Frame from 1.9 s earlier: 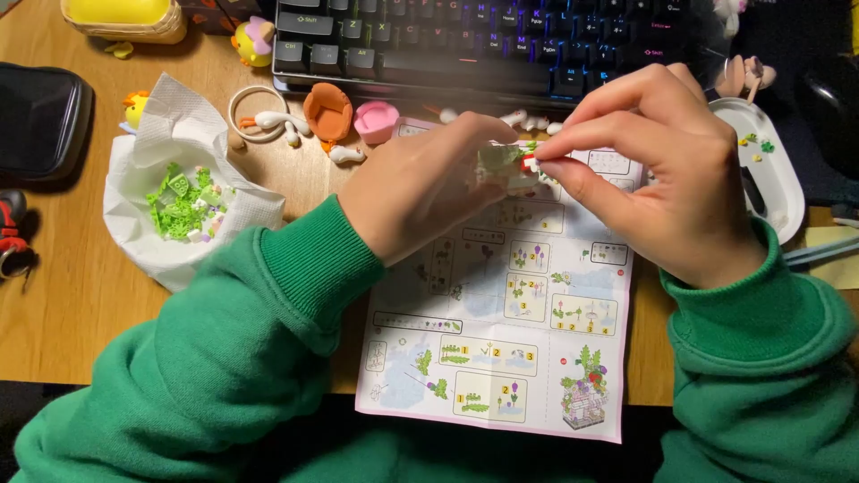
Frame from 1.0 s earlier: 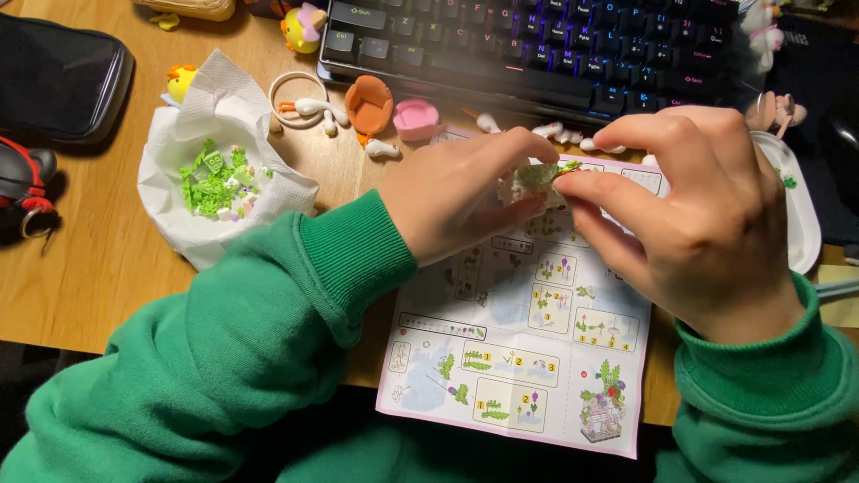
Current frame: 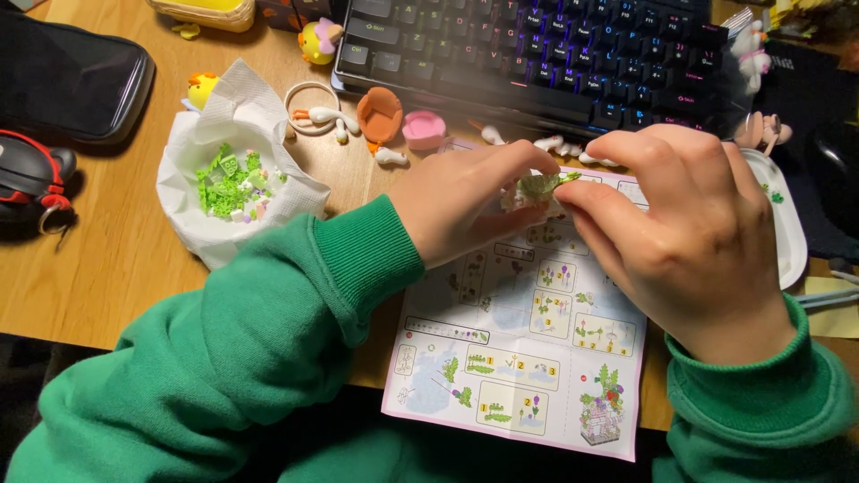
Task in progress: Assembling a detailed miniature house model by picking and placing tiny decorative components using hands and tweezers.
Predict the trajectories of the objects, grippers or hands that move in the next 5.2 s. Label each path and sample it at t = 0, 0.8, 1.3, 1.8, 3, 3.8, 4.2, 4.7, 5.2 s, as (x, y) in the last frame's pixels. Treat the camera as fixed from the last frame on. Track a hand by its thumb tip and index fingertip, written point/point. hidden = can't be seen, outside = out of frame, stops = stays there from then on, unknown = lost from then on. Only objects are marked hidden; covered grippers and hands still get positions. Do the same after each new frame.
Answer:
right hand: (569, 182)/(576, 190) (571, 200)/(570, 197) (569, 202)/(571, 191) (573, 201)/(573, 194) (564, 194)/(571, 194) (565, 190)/(563, 189) (566, 191)/(566, 187) (561, 191)/(564, 189) (563, 214)/(550, 196)

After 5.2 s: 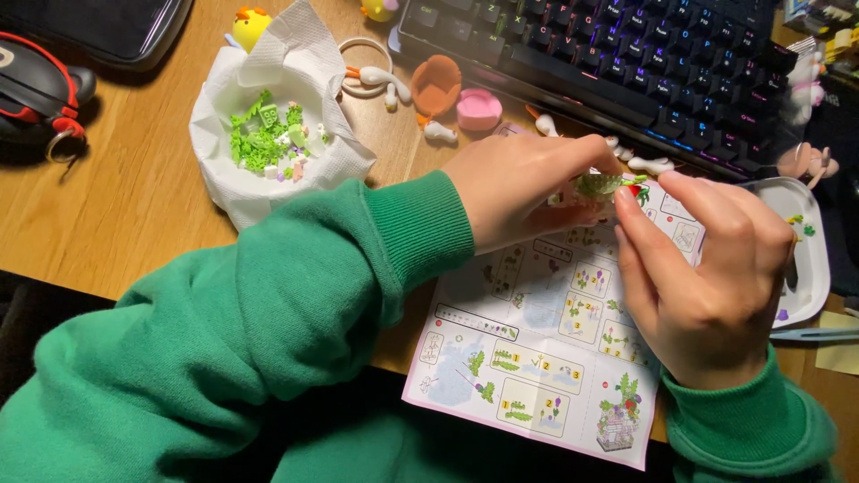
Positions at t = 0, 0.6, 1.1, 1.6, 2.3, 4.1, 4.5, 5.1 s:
miniature brick house model: (592, 192) (596, 192) (598, 194) (599, 192) (598, 193) (614, 184) (628, 155) (610, 144)
pink-edged instruction sheet: (553, 306) (553, 306) (553, 306) (553, 306) (553, 306) (553, 306) (553, 306) (587, 313)
left hand: (599, 218)/(607, 176) (598, 216)/(607, 173) (602, 218)/(607, 175) (604, 221)/(608, 175) (607, 218)/(608, 177) (595, 206)/(620, 165) (600, 182)/(637, 134) (587, 166)/(609, 120)
right hand: (629, 212)/(620, 191) (634, 205)/(639, 201) (622, 204)/(628, 202) stops

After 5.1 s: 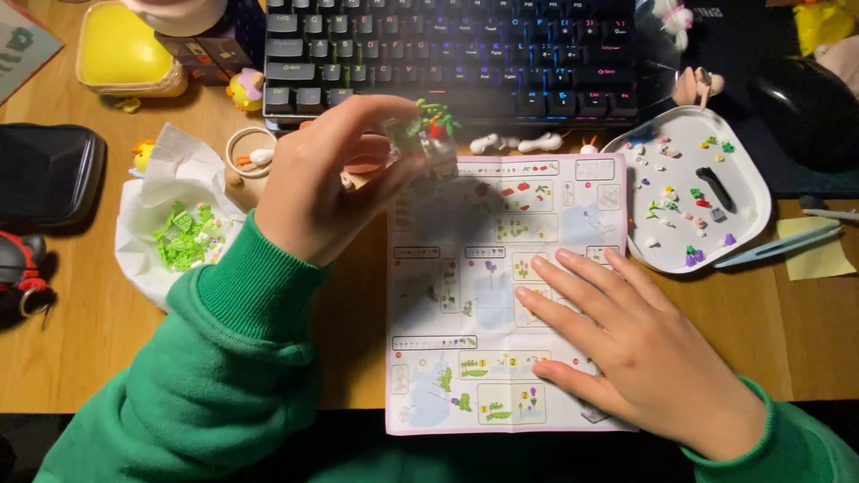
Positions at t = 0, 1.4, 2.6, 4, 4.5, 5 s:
miniature brick house model: (424, 141) (440, 185) stops
left hand: (422, 165)/(416, 121) (360, 308)/(347, 272) (405, 338)/(409, 294) (419, 275)/(413, 270) (416, 252)/(402, 253) (417, 259)/(408, 258)
right hand: (535, 369)/(518, 297) (669, 236)/(669, 208) (728, 170)/(724, 143) (448, 271)/(423, 269) (538, 265)/(514, 262) (565, 246)/(538, 241)

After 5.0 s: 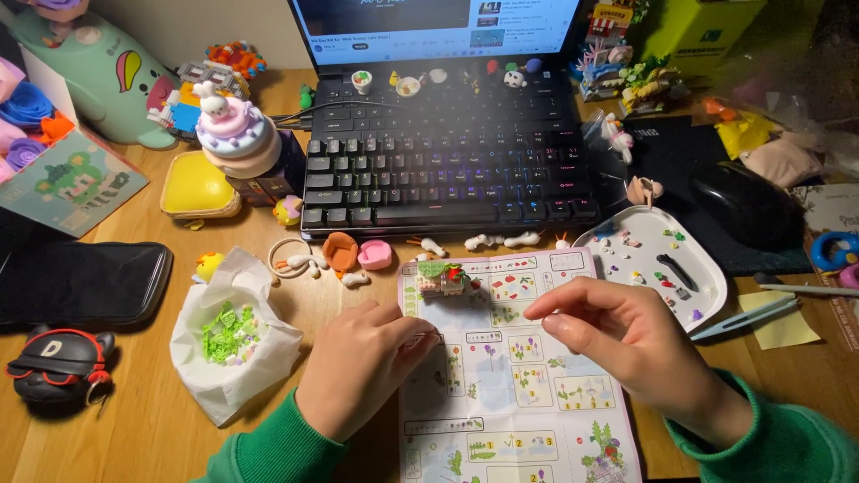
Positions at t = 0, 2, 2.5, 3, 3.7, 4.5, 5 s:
right hand: (551, 323)/(530, 320) (565, 74)/(542, 52) (580, 84)/(562, 69) (573, 273)/(549, 234) (563, 389)/(545, 366) (671, 246)/(655, 224) (665, 238)/(649, 222)

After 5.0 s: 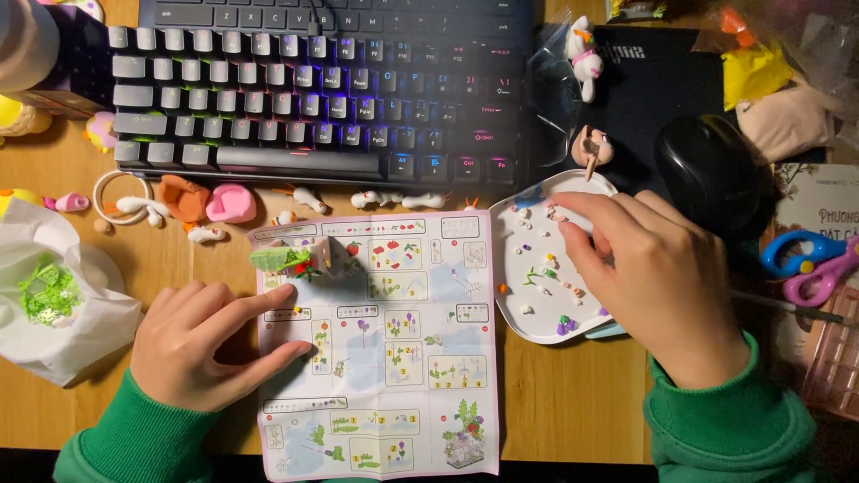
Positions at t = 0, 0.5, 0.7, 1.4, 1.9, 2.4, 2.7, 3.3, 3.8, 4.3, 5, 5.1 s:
miniature brick house model: (298, 258) (290, 288) (317, 310) (308, 323) (299, 329) (240, 332) (190, 312) (240, 300) (278, 287) (299, 265) (318, 284) (316, 289)
pink-edged instruction sheet: (378, 343) (375, 337) (373, 342) (388, 338) (388, 338) (388, 338) (388, 338) (388, 338) (388, 338) (388, 338) (360, 376) (353, 382)
left hand: (305, 345)/(285, 290) (300, 341)/(258, 311) (297, 347)/(276, 298) (277, 358)/(281, 283) (292, 350)/(319, 290) (253, 340)/(279, 291) (188, 319)/(232, 288) (230, 303)/(282, 289) (240, 297)/(286, 273) (227, 319)/(229, 274) (265, 389)/(248, 318) (266, 393)/(251, 316)
right hand: (573, 225)/(560, 202) (584, 232)/(564, 214) (567, 236)/(552, 228) (505, 247)/(509, 247) (377, 348)/(390, 345) (365, 349)/(377, 340) (358, 357)/(364, 351) (334, 347)/(346, 333) (329, 299)/(347, 279) (331, 286)/(343, 252) (350, 307)/(353, 269) (349, 310)/(349, 268)

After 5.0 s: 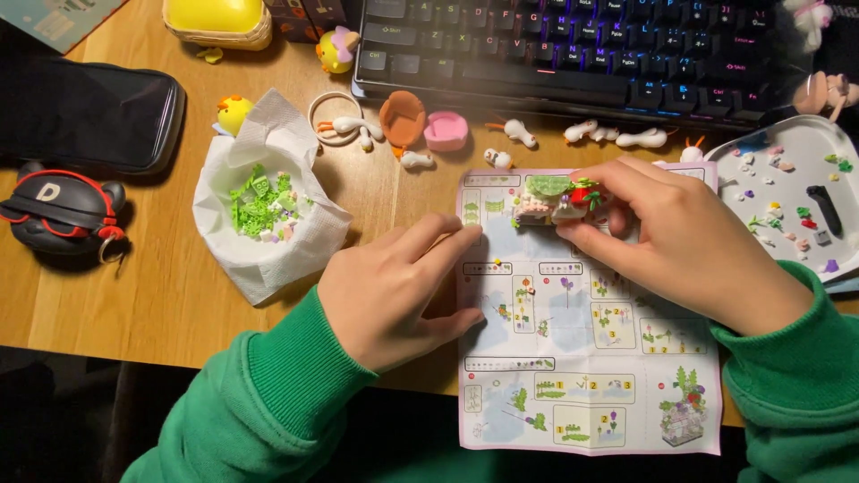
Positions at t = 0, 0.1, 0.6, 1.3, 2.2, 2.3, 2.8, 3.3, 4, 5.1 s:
miniature brick house model: (557, 201) (555, 206) (565, 216) (559, 192) (541, 170) stops
pink-edged instruction sheet: (591, 303) (591, 306) (599, 312) (599, 312) (579, 282) (581, 281) (559, 283) stops
tissue-lined bowl of green pieces: (264, 203) (264, 203) (264, 203) (264, 203) (264, 203) (264, 203) (264, 203) (259, 205) (324, 226) (301, 235)
left hand: (477, 314)/(476, 234) (479, 319)/(477, 234) (492, 296)/(493, 217) (500, 124)/(484, 137) (467, 287)/(456, 200) (467, 285)/(458, 202) (468, 280)/(467, 205) (285, 259)/(264, 191) (338, 291)/(264, 193) (339, 295)/(264, 208)
right hand: (570, 235)/(569, 199) (570, 238)/(564, 198) (580, 250)/(572, 206) (570, 227)/(573, 194) (562, 215)/(568, 149) (589, 224)/(583, 148) (849, 228)/(846, 215) (858, 202)/(846, 193) (730, 338)/(712, 315) (330, 268)/(356, 270)

